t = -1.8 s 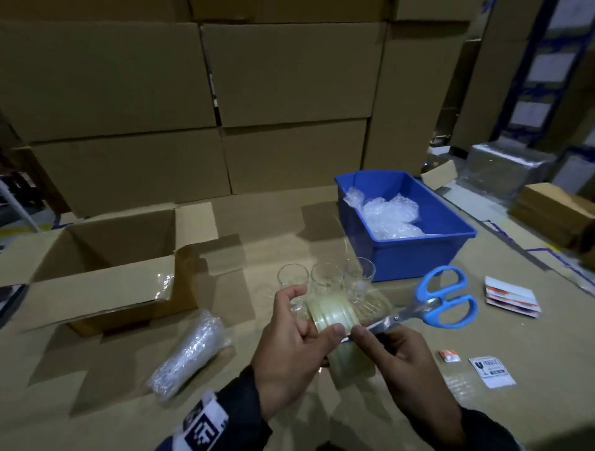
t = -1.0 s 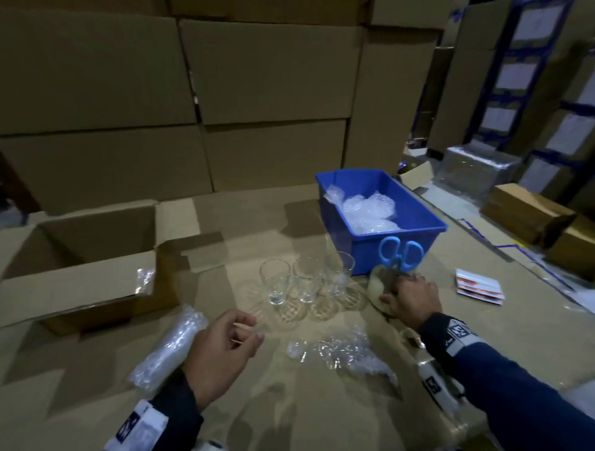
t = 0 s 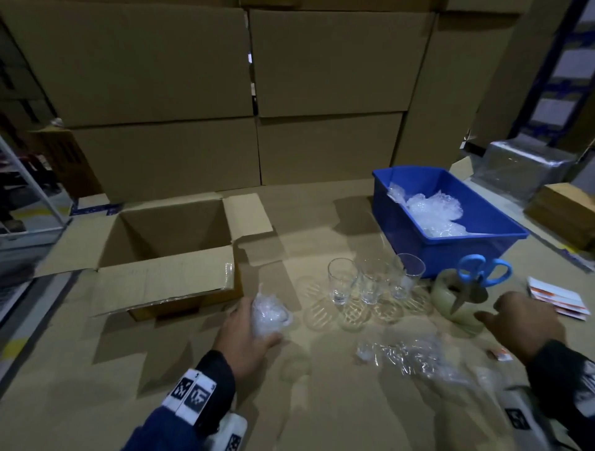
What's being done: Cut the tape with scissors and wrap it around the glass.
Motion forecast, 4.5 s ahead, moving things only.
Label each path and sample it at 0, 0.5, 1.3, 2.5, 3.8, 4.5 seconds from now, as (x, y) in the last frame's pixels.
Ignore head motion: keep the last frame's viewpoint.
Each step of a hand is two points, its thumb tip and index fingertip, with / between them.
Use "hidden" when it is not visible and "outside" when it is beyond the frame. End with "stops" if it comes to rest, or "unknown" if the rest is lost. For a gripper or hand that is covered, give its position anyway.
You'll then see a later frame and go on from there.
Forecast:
bubble-wrapped glass: (266, 318) (270, 322) (263, 323) (255, 307) (207, 359) (208, 353)
left hand: (284, 336)/(266, 302) (299, 356)/(277, 295) (293, 357)/(262, 301) (259, 289)/(254, 284) (214, 339)/(195, 337) (276, 311)/(268, 292)
right hand: (474, 318)/(496, 320) (278, 336)/(283, 287) (269, 302)/(266, 294) (271, 347)/(291, 343) (230, 372)/(233, 367) (331, 338)/(297, 324)

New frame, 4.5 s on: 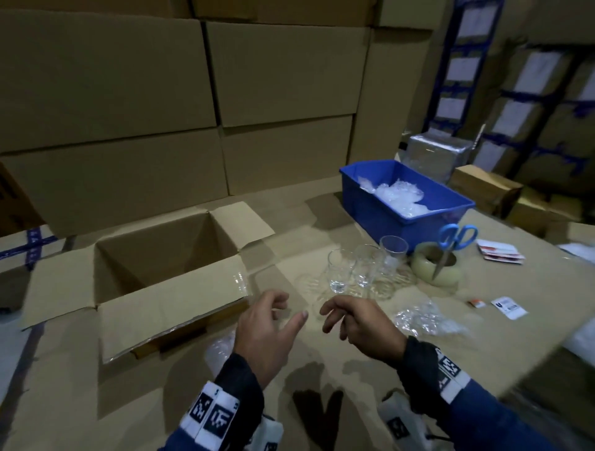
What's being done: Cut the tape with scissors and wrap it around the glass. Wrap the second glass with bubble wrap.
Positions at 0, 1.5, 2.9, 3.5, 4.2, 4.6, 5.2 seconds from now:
small bubble wrap scrap: (426, 322) (431, 285) (422, 264) (413, 254) (370, 232) (352, 252) (343, 264)
left hand: (306, 309)/(291, 292) (394, 295)/(386, 291) (375, 268)/(387, 266) (387, 268)/(385, 261) (339, 260)/(344, 247) (339, 271)/(327, 253) (347, 276)/(330, 257)
right hand: (355, 323)/(323, 317) (421, 283)/(435, 281) (410, 269)/(410, 265) (397, 264)/(395, 257) (360, 232)/(344, 221) (338, 252)/(328, 230) (339, 267)/(329, 239)

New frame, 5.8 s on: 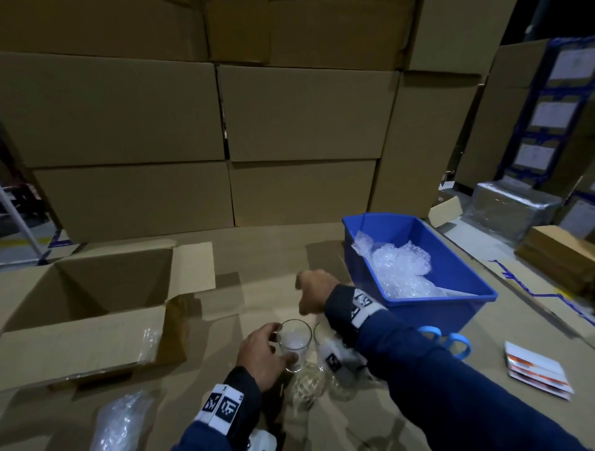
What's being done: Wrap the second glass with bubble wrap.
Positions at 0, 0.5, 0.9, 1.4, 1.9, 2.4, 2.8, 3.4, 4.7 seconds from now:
large bubble wrap sheet: (400, 267) (400, 267) (400, 267) (400, 264) (429, 228) (422, 193) (371, 286) (285, 440) outside
left hand: (297, 355)/(280, 322) (307, 301)/(291, 276) (347, 247)/(343, 240) (356, 245)/(355, 247) (408, 239)/(387, 214) (406, 176)/(399, 176) (290, 212)/(302, 223) (215, 387)/(215, 369) (232, 449)/(221, 447)
right hand: (302, 309)/(301, 291) (409, 247)/(406, 249) (391, 258)/(381, 264) (392, 254)/(390, 254) (426, 195)/(430, 197) (423, 177)/(419, 151) (368, 218)/(371, 229) (304, 383)/(329, 385) outside

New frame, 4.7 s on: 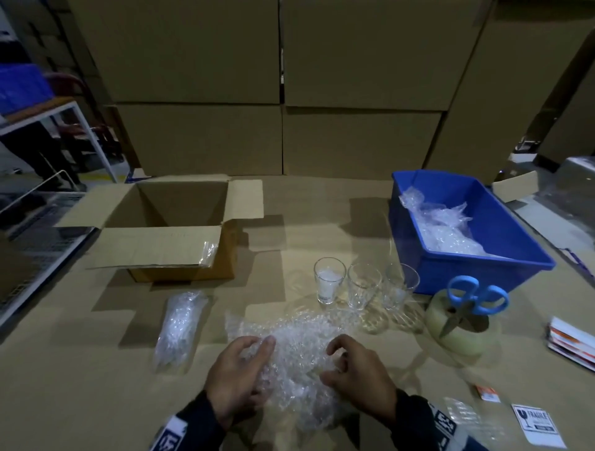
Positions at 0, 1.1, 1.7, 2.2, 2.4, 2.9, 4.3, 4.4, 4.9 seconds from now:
small bubble wrap scrap: (328, 281) (328, 281) (323, 280) (308, 314) (309, 346) hidden hidden hidden hidden
clear drinking glass: (328, 280) (328, 280) (323, 280) (310, 309) (310, 344) (312, 353) (295, 362) (294, 361) (298, 357)
large bubble wrap sheet: (296, 361) (292, 358) (294, 357) (293, 359) (284, 363) (291, 371) (281, 372) (284, 372) (303, 372)
left hand: (276, 340)/(267, 340) (275, 370)/(259, 322) (266, 376)/(254, 327) (265, 363)/(252, 329) (260, 362)/(254, 322) (282, 359)/(287, 331) (272, 347)/(225, 289) (273, 345)/(227, 282) (302, 350)/(290, 326)
right hand: (323, 376)/(328, 359) (300, 392)/(309, 338) (317, 289)/(324, 256) (297, 298)/(302, 272) (300, 331)/(315, 320) (293, 334)/(322, 331) (284, 345)/(302, 345) (281, 344)/(302, 342) (307, 333)/(309, 322)

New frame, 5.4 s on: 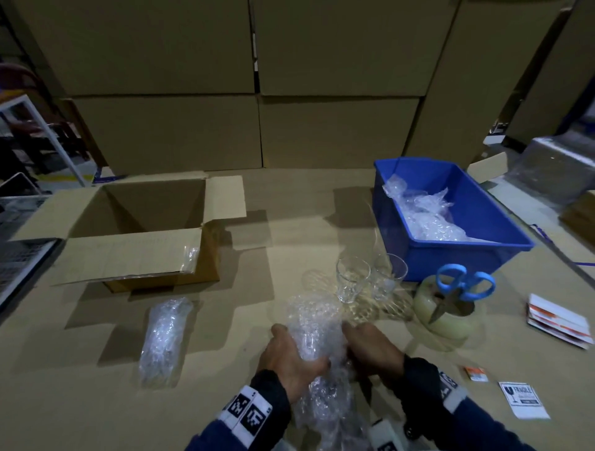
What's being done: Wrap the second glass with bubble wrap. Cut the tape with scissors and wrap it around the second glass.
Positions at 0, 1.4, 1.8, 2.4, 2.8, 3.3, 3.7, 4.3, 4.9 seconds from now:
clear drinking glass: (318, 349) (264, 305) (264, 310) (266, 315) (269, 313) (246, 268) (248, 280) (259, 296) (301, 319)
large bubble wrap sheet: (320, 358) (265, 303) (265, 310) (266, 315) (269, 315) (252, 276) (255, 283) (259, 296) (301, 319)
left hand: (334, 357)/(292, 327) (295, 328)/(257, 281) (286, 329)/(265, 277) (282, 333)/(258, 290) (287, 329)/(268, 272) (266, 267)/(227, 247) (272, 289)/(237, 261) (294, 327)/(245, 264) (321, 351)/(296, 283)
right hand: (339, 320)/(344, 348) (281, 300)/(283, 281) (266, 292)/(273, 295) (269, 295)/(270, 298) (266, 286)/(279, 278) (264, 322)/(268, 291) (285, 294)/(284, 274) (288, 303)/(293, 286) (447, 332)/(426, 319)

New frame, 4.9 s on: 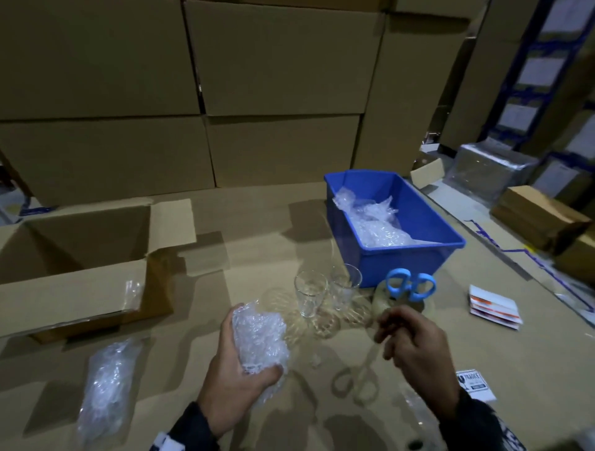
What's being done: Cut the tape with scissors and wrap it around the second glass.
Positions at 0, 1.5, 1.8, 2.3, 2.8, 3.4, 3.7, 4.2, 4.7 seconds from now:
clear tape roll: (402, 302) (348, 332) (344, 341) (341, 341) (341, 339) hidden hidden hidden hidden
blue-handled scissors: (407, 290) (413, 332) (417, 338) (408, 340) (405, 339) (402, 339) (401, 341) (402, 342) (402, 349)
clear drinking glass: (259, 344) (366, 397) (354, 394) (353, 394) (355, 391) (337, 366) (337, 355) (336, 347) (335, 361)
large bubble wrap sheet: (259, 344) (366, 397) (354, 394) (353, 394) (355, 391) (337, 366) (337, 355) (336, 347) (335, 361)
left hand: (282, 375)/(253, 306) (375, 422)/(357, 348) (368, 435)/(351, 365) (354, 425)/(342, 353) (363, 426)/(349, 352) (344, 408)/(340, 326) (336, 394)/(345, 320) (331, 385)/(338, 323) (349, 399)/(340, 329)
right hand: (399, 335)/(380, 325) (362, 349)/(352, 350) (369, 375)/(364, 386) (422, 355)/(428, 348) (434, 348)/(433, 337) (424, 347)/(430, 341) (424, 367)/(432, 347) (424, 372)/(432, 347) (427, 376)/(433, 353)

